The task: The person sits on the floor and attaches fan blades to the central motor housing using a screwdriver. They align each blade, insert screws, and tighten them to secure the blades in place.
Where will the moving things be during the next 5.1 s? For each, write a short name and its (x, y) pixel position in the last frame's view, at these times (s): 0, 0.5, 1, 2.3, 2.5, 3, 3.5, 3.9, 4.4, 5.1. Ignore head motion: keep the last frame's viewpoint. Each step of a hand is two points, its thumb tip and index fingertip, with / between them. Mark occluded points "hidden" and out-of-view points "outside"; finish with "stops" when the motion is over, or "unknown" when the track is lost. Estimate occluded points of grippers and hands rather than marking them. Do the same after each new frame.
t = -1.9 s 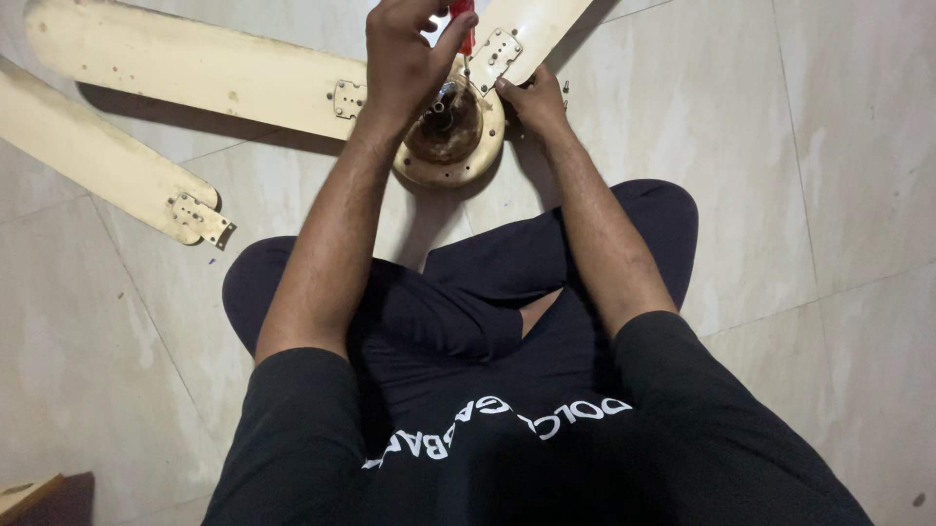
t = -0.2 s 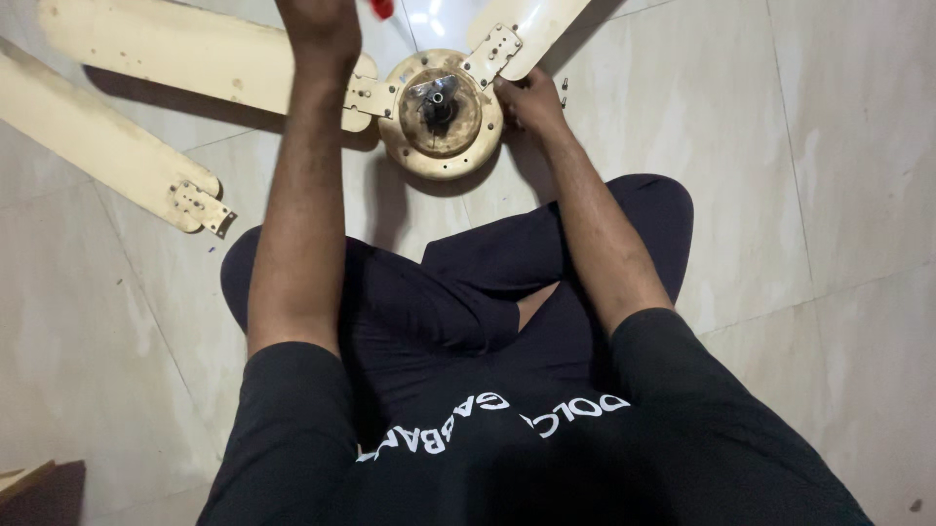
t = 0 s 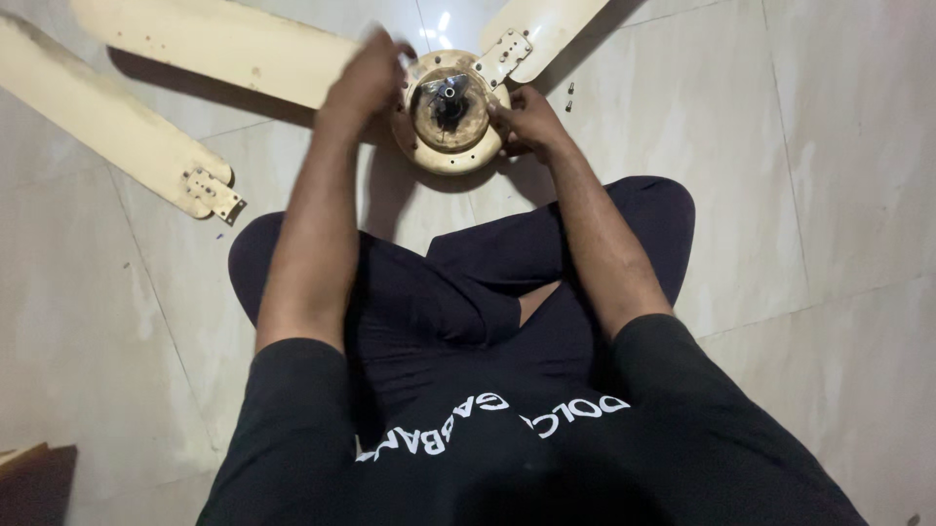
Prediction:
cream fan motor with two blades: (450, 111) (458, 98) (447, 68) (467, 100) (460, 107) (458, 100) (457, 108) (459, 103) (474, 101) (468, 97)
left hand: (395, 62)/(411, 52) (426, 139)/(438, 59) (440, 131)/(424, 40) (448, 145)/(424, 72) (441, 141)/(426, 76) (433, 109)/(436, 80) (436, 129)/(438, 92) (445, 129)/(439, 90) (454, 140)/(432, 86) (461, 133)/(429, 85)
right hand: (490, 106)/(505, 99) (487, 112)/(507, 72) (493, 78)/(510, 59) (484, 82)/(484, 73) (469, 116)/(485, 55) (459, 135)/(484, 53) (468, 144)/(479, 56) (476, 136)/(491, 41) (474, 128)/(496, 97) (478, 107)/(481, 80)

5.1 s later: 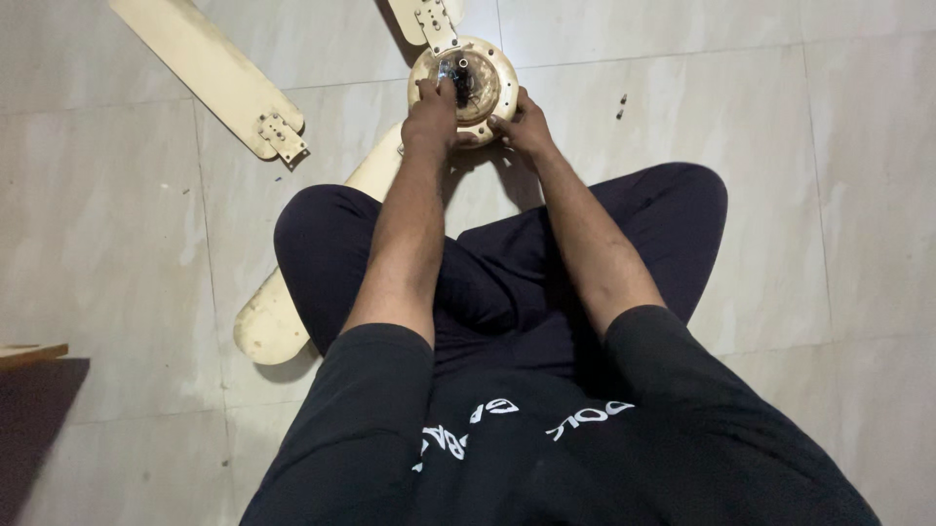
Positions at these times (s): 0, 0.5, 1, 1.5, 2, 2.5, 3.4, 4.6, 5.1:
red-handled screwdriver: hidden hidden hidden (403, 46) (369, 99) (360, 92) (671, 85) hidden (639, 91)
cream fan motor with two blades: (464, 91) (460, 85) (463, 79) (490, 88) stops
cream fan blade: (209, 73) (209, 73) (209, 73) (209, 73) (231, 104) (235, 82) (666, 59) hidden (672, 65)
left hand: (469, 138)/(445, 89) (468, 134)/(442, 84) (450, 71)/(436, 51) (419, 50)/(401, 60) (316, 169)/(327, 194) (323, 156)/(326, 152) (520, 51)/(524, 51) (528, 87)/(520, 72) (534, 69)/(517, 45)
right hand: (490, 118)/(498, 93) (484, 112)/(495, 86) (472, 112)/(473, 120) (426, 87)/(423, 105) (358, 131)/(362, 149) (338, 148)/(342, 142) (612, 70)/(617, 85) (592, 101)/(599, 105) (599, 87)/(602, 100)

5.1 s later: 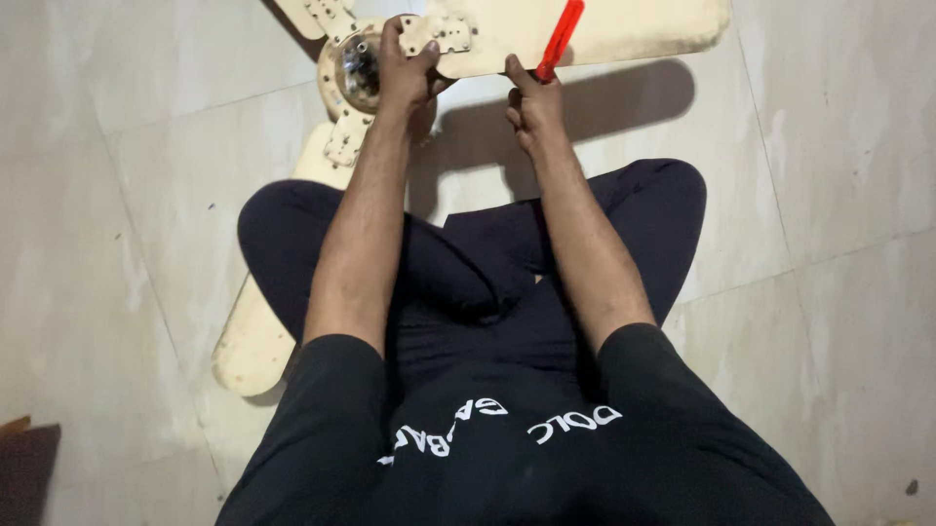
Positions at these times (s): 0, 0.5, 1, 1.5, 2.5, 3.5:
red-handled screwdriver: (557, 47) (558, 46) (566, 56) (569, 59) (512, 95) (485, 121)
cream fan blade: (578, 29) (548, 20) (544, 35) (540, 24) (525, 21) (547, 65)
left hand: (435, 39)/(411, 12) (417, 31)/(399, 11) (417, 37)/(393, 14) (413, 25)/(390, 6) (399, 37)/(377, 12) (453, 78)/(400, 35)
right hand: (509, 54)/(516, 66) (549, 65)/(555, 59) (550, 83)/(556, 81) (565, 83)/(562, 65) (534, 102)/(535, 104) (507, 137)/(496, 123)

